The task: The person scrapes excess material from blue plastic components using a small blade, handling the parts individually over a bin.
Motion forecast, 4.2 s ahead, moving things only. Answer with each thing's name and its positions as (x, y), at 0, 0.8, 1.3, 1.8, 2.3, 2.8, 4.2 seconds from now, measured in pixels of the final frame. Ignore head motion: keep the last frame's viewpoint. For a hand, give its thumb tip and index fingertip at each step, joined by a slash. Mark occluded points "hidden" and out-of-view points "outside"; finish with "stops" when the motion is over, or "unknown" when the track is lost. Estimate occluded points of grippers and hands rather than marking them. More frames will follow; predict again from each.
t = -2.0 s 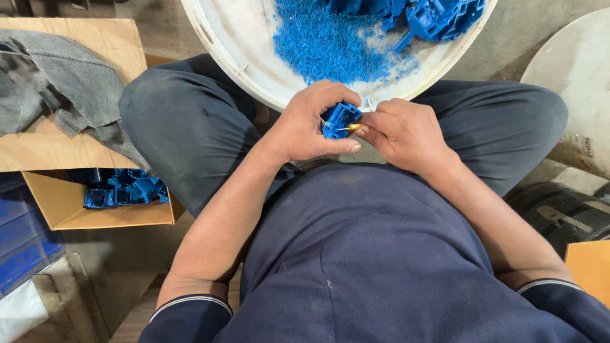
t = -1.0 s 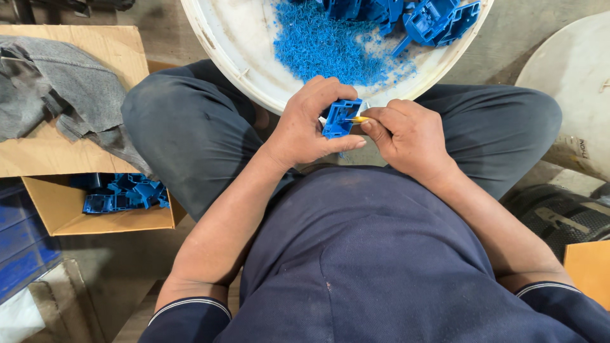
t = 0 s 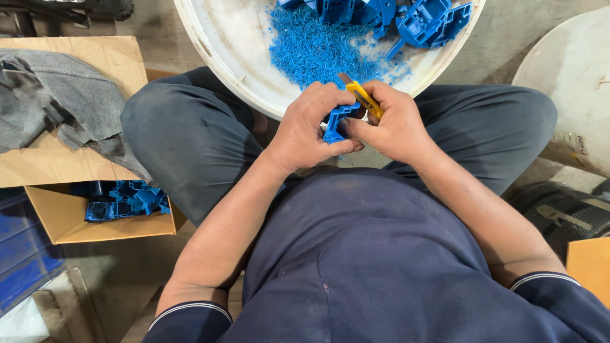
yellow utility knife: (363, 98) (378, 94) (382, 87) (373, 86) (360, 96) (350, 124) (356, 116)
blue plastic housing: (340, 123) (354, 101) (352, 99) (321, 99) (325, 103) (320, 96) (319, 122)
left hand: (359, 147)/(351, 103) (355, 120)/(347, 96) (359, 126)/(329, 64) (321, 108)/(318, 80) (323, 112)/(322, 82) (320, 103)/(315, 74) (323, 96)/(326, 89)
right hand: (347, 126)/(357, 107) (363, 95)/(360, 84) (374, 94)/(368, 83) (377, 90)/(372, 83) (357, 98)/(361, 96) (350, 126)/(351, 126) (327, 127)/(359, 118)

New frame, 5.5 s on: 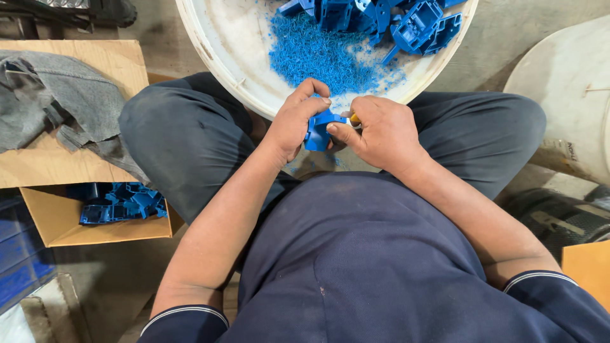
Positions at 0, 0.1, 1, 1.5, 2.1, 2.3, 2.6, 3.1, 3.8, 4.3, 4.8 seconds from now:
yellow utility knife: (356, 118) (356, 119) (360, 109) (380, 114) (442, 48) (433, 37) (383, 37) (363, 14) (398, 7) (394, 14) (366, 34)
blue plastic housing: (321, 129) (322, 128) (324, 126) (338, 119) (121, 211) stops
blue plastic housing: hidden hidden hidden hidden hidden hidden hidden hidden (348, 15) (357, 19) (340, 31)
left hand: (325, 100)/(329, 96) (325, 99)/(328, 97) (324, 98)/(329, 95) (320, 96)/(328, 98) (60, 203)/(28, 191) (144, 107)/(121, 96) outside outside (339, 27)/outside (350, 31)/outside (340, 36)/(344, 12)
right hand: (328, 131)/(355, 122) (329, 130)/(356, 120) (334, 127)/(354, 114) (353, 112)/(361, 111) (420, 44)/(428, 34) (408, 42)/(426, 21) (359, 45)/(369, 15) (331, 11)/(339, 4) (362, 25)/(381, 20) (362, 27)/(373, 16) (356, 35)/(362, 25)

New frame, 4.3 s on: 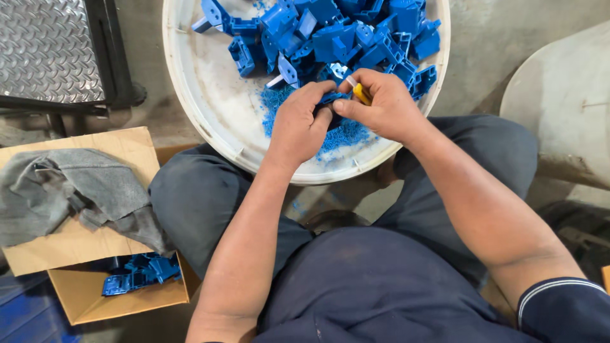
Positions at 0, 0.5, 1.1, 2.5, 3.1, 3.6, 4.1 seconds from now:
yellow utility knife: (361, 93) (341, 110) (339, 96) (327, 122) stops
blue plastic housing: (333, 100) (321, 108) (294, 110) (311, 130) stops
left hand: (328, 109)/(332, 85) (322, 112)/(322, 95) (279, 88)/(285, 91) (310, 93)/(305, 82) stops
right hand: (338, 105)/(345, 95) (333, 111)/(337, 104) (337, 104)/(330, 96) (302, 156)/(327, 122) (301, 155)/(329, 122) (301, 153)/(328, 131) (301, 153)/(326, 125)

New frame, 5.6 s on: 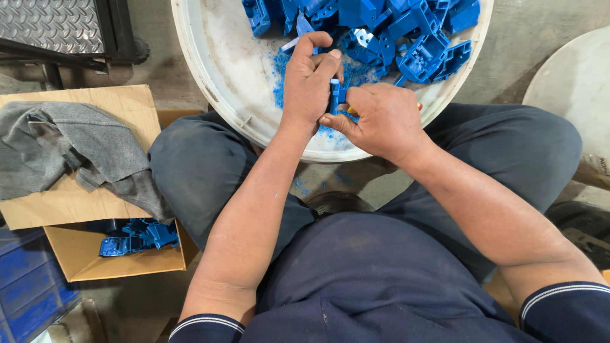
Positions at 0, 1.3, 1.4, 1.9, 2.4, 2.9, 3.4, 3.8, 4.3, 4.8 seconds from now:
yellow utility knife: (354, 111) (369, 79) (368, 81) (362, 90) (362, 89) (363, 94) (367, 87) (366, 88) (364, 94) (369, 88)
blue plastic housing: (335, 97) (339, 93) (339, 95) (340, 96) (341, 97) (345, 86) (342, 75) (347, 74) (344, 71) (337, 86)
left hand: (336, 54)/(332, 44) (333, 57)/(341, 74) (333, 56)/(342, 75) (338, 53)/(339, 81) (343, 55)/(339, 85) (348, 56)/(337, 87) (336, 68)/(331, 74) (340, 78)/(334, 79) (341, 72)/(334, 77) (331, 47)/(326, 77)
right hand: (321, 123)/(356, 114) (334, 123)/(365, 80) (333, 127)/(365, 83) (328, 128)/(362, 93) (329, 129)/(367, 95) (340, 99)/(367, 109) (336, 108)/(369, 97) (336, 102)/(371, 102) (337, 99)/(372, 107) (333, 127)/(359, 87)

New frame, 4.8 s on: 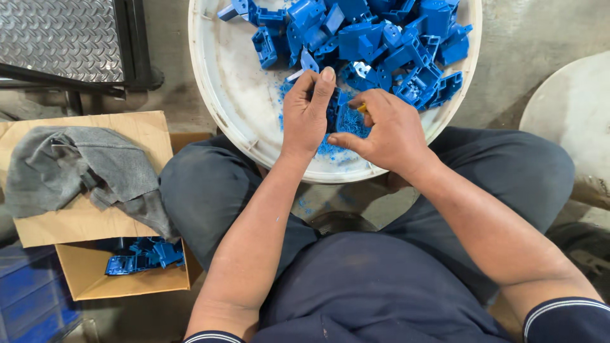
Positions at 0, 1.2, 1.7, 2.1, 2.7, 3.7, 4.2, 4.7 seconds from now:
yellow utility knife: (362, 109) (353, 124) (354, 115) (354, 118) (354, 121) (354, 111) (352, 117) (359, 115)
left hand: (327, 73)/(324, 99) (327, 71)/(324, 99) (330, 76)/(331, 92) (330, 76)/(330, 92) (331, 76)/(332, 91) (323, 74)/(317, 85) stops
right hand: (330, 144)/(354, 108) (325, 142)/(355, 126) (325, 141)/(357, 118) (324, 142)/(357, 124) (324, 142)/(358, 125) (328, 130)/(354, 115) (325, 137)/(352, 119) (331, 133)/(358, 126)

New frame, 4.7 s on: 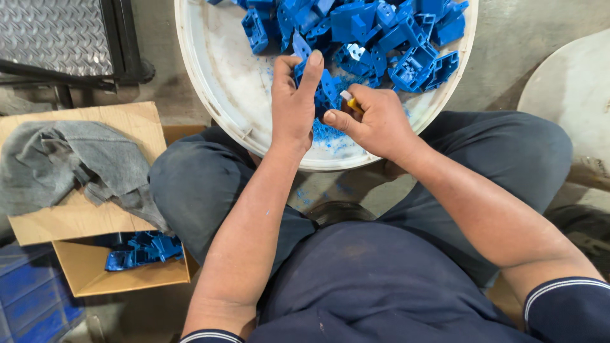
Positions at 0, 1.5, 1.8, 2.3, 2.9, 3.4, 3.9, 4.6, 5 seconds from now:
yellow utility knife: (353, 103) (355, 84) (354, 82) (344, 119) (359, 95) (349, 106) (356, 105) (354, 93) (351, 95)
blue plastic housing: (324, 91) (333, 104) (334, 101) (325, 96) (325, 89) (328, 96) (324, 93) (332, 101) (328, 105)
left hand: (313, 59)/(306, 70) (330, 68)/(326, 75) (330, 67)/(327, 76) (315, 61)/(311, 71) (301, 57)/(313, 71) (310, 58)/(316, 83) (303, 62)/(310, 73) (324, 69)/(315, 66) (318, 70)/(314, 72)
right hand: (324, 121)/(352, 114) (350, 78)/(361, 81) (351, 77)/(363, 82) (338, 114)/(349, 113) (328, 124)/(352, 95) (326, 123)/(354, 111) (329, 123)/(357, 116) (335, 105)/(350, 101) (324, 138)/(347, 97)

